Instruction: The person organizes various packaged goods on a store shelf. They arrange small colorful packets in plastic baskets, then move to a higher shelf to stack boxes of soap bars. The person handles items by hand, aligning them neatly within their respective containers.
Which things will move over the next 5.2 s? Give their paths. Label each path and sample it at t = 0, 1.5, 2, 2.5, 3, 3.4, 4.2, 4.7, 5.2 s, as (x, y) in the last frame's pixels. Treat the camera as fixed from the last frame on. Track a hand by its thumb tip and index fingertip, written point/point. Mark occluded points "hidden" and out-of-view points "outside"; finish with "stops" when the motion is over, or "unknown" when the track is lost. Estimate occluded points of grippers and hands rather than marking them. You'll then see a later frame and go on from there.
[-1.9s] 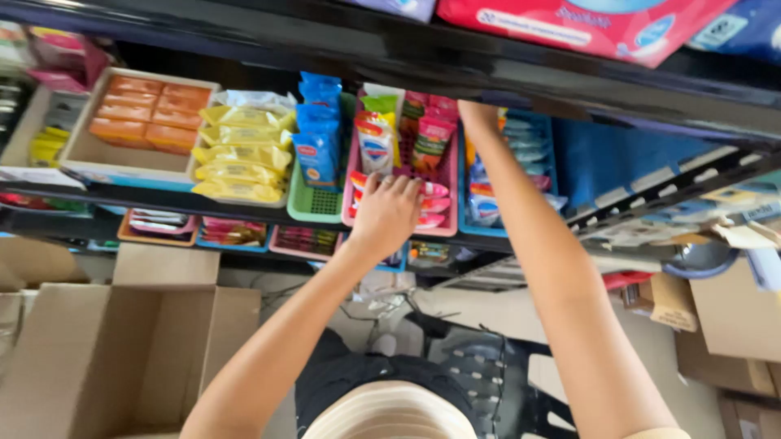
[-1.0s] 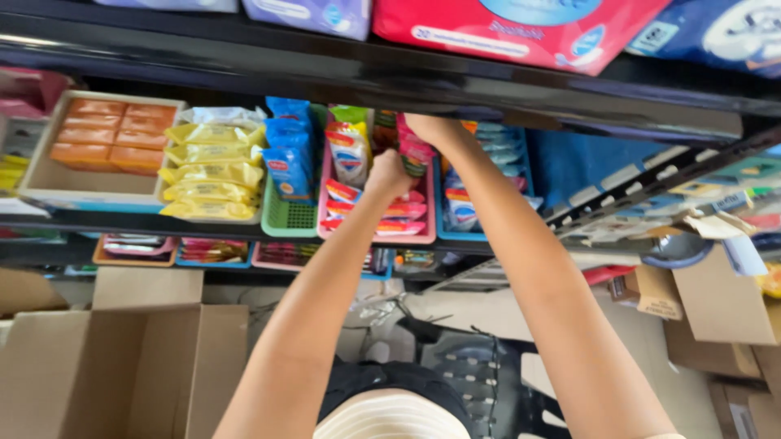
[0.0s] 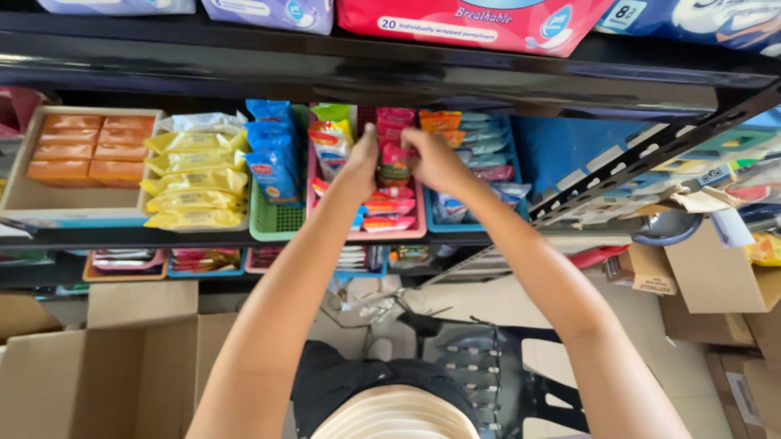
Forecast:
pink and green soap packets: (394, 149) (394, 154) (394, 154) (382, 152) (370, 153) (376, 153) (382, 151) (376, 149) (377, 148)
left hand: (370, 123)/(398, 136) (363, 152)/(313, 89) (356, 165)/(351, 94) (351, 146)/(349, 119) (354, 164)/(358, 107) (376, 113)/(375, 84) (377, 96)/(381, 74) (382, 137)/(388, 113) (376, 170)/(380, 122)
right hand: (407, 158)/(408, 146) (366, 82)/(361, 78) (381, 118)/(390, 103) (395, 176)/(379, 125) (369, 175)/(359, 131) (376, 176)/(370, 128) (382, 176)/(375, 135) (374, 167)/(396, 110) (406, 89)/(408, 76)

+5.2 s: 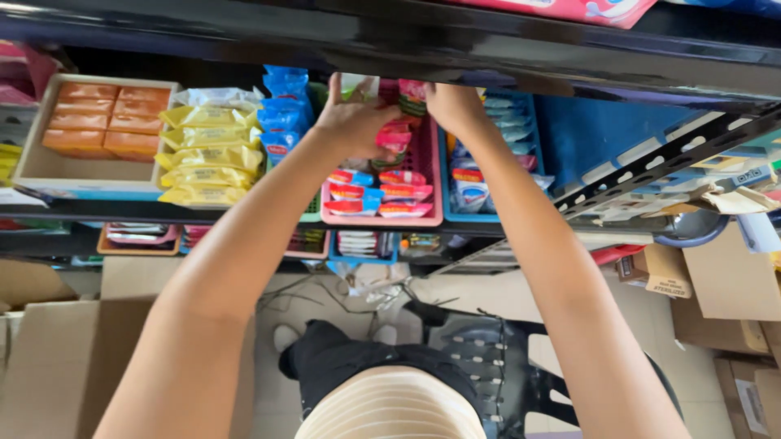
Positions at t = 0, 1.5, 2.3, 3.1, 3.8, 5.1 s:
pink Safeguard soap packet: (403, 178) (403, 178) (403, 178) (426, 134) (411, 97) (413, 81)
left hand: (391, 162)/(397, 113) (381, 159)/(397, 108) (378, 154)/(390, 133) (386, 148)/(399, 137) (380, 140)/(395, 135) (380, 142)/(392, 138)
right hand: (428, 78)/(430, 64) (415, 94)/(391, 99) (419, 149)/(415, 137) (432, 134)/(432, 117) (413, 65)/(410, 55) (402, 163)/(404, 151)

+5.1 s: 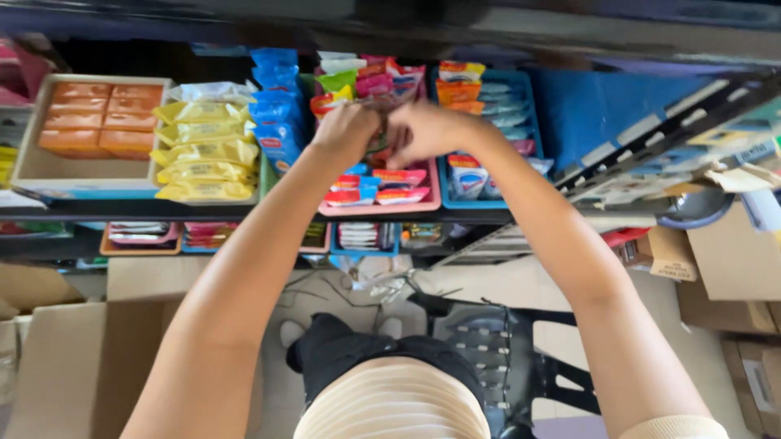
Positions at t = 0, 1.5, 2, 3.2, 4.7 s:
pink Safeguard soap packet: (400, 177) (390, 94) (404, 90) stops
pink Safeguard soap packet: (402, 195) (402, 195) (397, 183) (400, 110) (408, 108)
white soap packet with blue top: (355, 171) (355, 171) (355, 171) (355, 171) (381, 159)
white soap packet with red top: (353, 184) (353, 184) (353, 184) (353, 184) (405, 148)
white soap packet with red top: (350, 198) (350, 198) (350, 198) (350, 198) (409, 179)
left hand: (369, 134)/(382, 129) (366, 131)/(382, 126) (363, 131)/(387, 120) (319, 162)/(343, 149) (374, 141)/(375, 139)
right hand: (392, 154)/(394, 141) (408, 93)/(398, 87) (411, 188)/(408, 174) (383, 136)/(388, 126) (412, 182)/(410, 146)

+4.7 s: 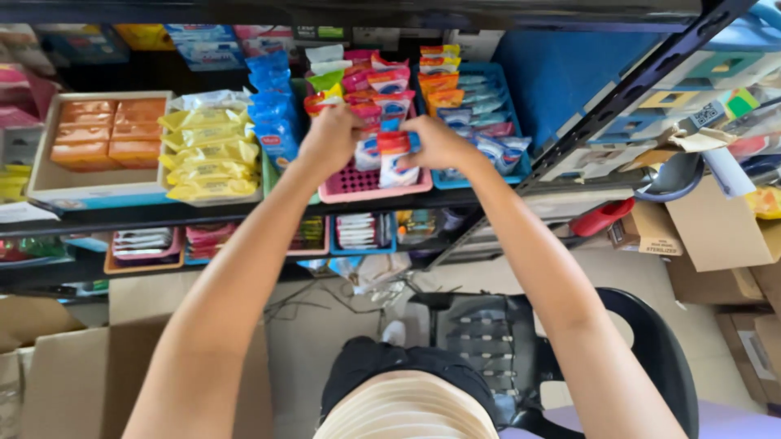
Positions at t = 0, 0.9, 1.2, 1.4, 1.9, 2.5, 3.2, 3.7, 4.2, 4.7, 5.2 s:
white soap packet with blue top: (370, 146) (399, 117) (398, 115) (398, 115) (401, 124) (393, 122) (386, 134) (402, 143) stops
white soap packet with red top: (392, 137) (393, 139) (400, 130) (388, 134) (397, 144) (365, 156) (362, 152) (370, 152) stops
white soap packet with red top: (398, 166) (395, 168) (400, 161) (391, 168) (397, 167) (334, 159) (325, 149) (336, 145) stops
left hand: (362, 133)/(363, 131) (369, 123)/(383, 131) (375, 121)/(396, 137) (362, 131)/(374, 146) (400, 176)/(383, 149) (321, 149)/(324, 136) (341, 186)/(351, 169) (381, 212)/(377, 182) (353, 203)/(357, 201) (382, 200)/(365, 198) (388, 204)/(374, 200)
right hand: (401, 168)/(396, 135) (407, 167)/(395, 126) (417, 173)/(412, 136) (412, 176)/(407, 147) (407, 141)/(409, 132) (370, 154)/(366, 128) (382, 150)/(387, 124) (398, 167)/(395, 151) (394, 203)/(392, 196) (452, 189)/(462, 176) (449, 192)/(455, 184)

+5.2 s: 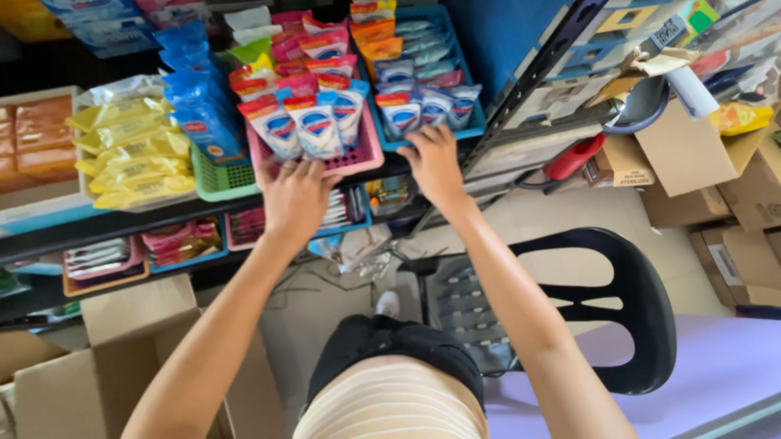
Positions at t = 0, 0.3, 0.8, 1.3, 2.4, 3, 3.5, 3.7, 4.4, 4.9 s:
blue-white soap packet with red top: (399, 115) (399, 115) (397, 123) (400, 120) (270, 145) (272, 141) (250, 133) stops
blue-white Safeguard soap packet: (434, 107) (434, 107) (434, 107) hidden (304, 136) (300, 149) (318, 142) (313, 147) (310, 144) (308, 142)
blue-white Safeguard soap packet: (395, 88) (395, 88) (395, 88) (395, 88) (395, 88) (378, 102) (365, 112) (333, 125) (338, 130) (338, 121)
blue-white Safeguard soap packet: (463, 104) (463, 104) (463, 104) (463, 104) (463, 104) (463, 104) (463, 104) (463, 104) (463, 104) (452, 121)
blue-white Safeguard soap packet: (394, 72) (394, 72) (394, 72) (394, 72) (394, 72) (394, 72) (394, 72) (394, 72) (394, 72) (406, 89)
left hand: (334, 177)/(319, 175) (332, 177)/(313, 183) (332, 177)/(312, 183) (367, 165)/(343, 113) (276, 155)/(250, 114) (275, 143)/(258, 104) (309, 117)/(313, 97) (302, 120)/(305, 104) (326, 153)/(326, 118) (404, 108)/(392, 81)
right hand: (402, 153)/(407, 143) (397, 155)/(405, 146) (405, 141)/(409, 135) (400, 131)/(400, 103) (310, 140)/(302, 108) (357, 117)/(361, 89) (381, 119)/(376, 87) (341, 124)/(323, 94) (343, 134)/(334, 95) (468, 124)/(457, 105)

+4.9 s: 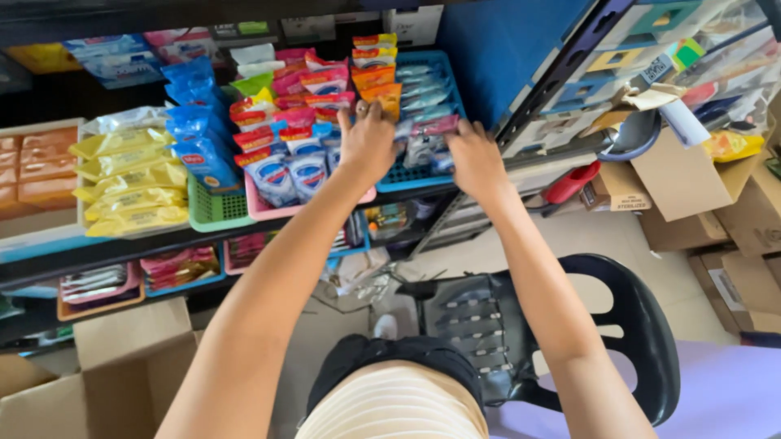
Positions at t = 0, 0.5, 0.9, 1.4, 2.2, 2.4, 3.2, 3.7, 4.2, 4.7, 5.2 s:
blue-white Safeguard soap packet: (444, 161) (343, 171) (302, 190) (306, 192) (327, 181) (316, 178) (325, 175) stops
blue-white Safeguard soap packet: (402, 129) (283, 139) (269, 193) (280, 192) (262, 185) (260, 185) (253, 184) (275, 185) stops
silver and pink soap packets: (427, 140) (427, 140) (427, 140) (427, 140) (427, 140) (427, 140) (427, 140) (420, 144) (430, 145) (430, 154) (421, 155)
left hand: (400, 146)/(387, 122) (301, 151)/(272, 118) (272, 203)/(261, 180) (284, 194)/(277, 168) (323, 196)/(317, 155) (317, 202)/(303, 155) (324, 191)/(312, 146) (391, 151)/(391, 121) (417, 164)/(415, 137) (415, 174)/(412, 148) (427, 175)/(414, 133)
right hand: (461, 161)/(450, 144) (360, 173)/(349, 146) (316, 188)/(305, 168) (312, 194)/(301, 172) (354, 184)/(350, 163) (328, 196)/(332, 154) (331, 192)/(326, 160) (439, 165)/(436, 142) (438, 165)/(431, 129) (443, 172)/(431, 137) (422, 160)/(419, 146)

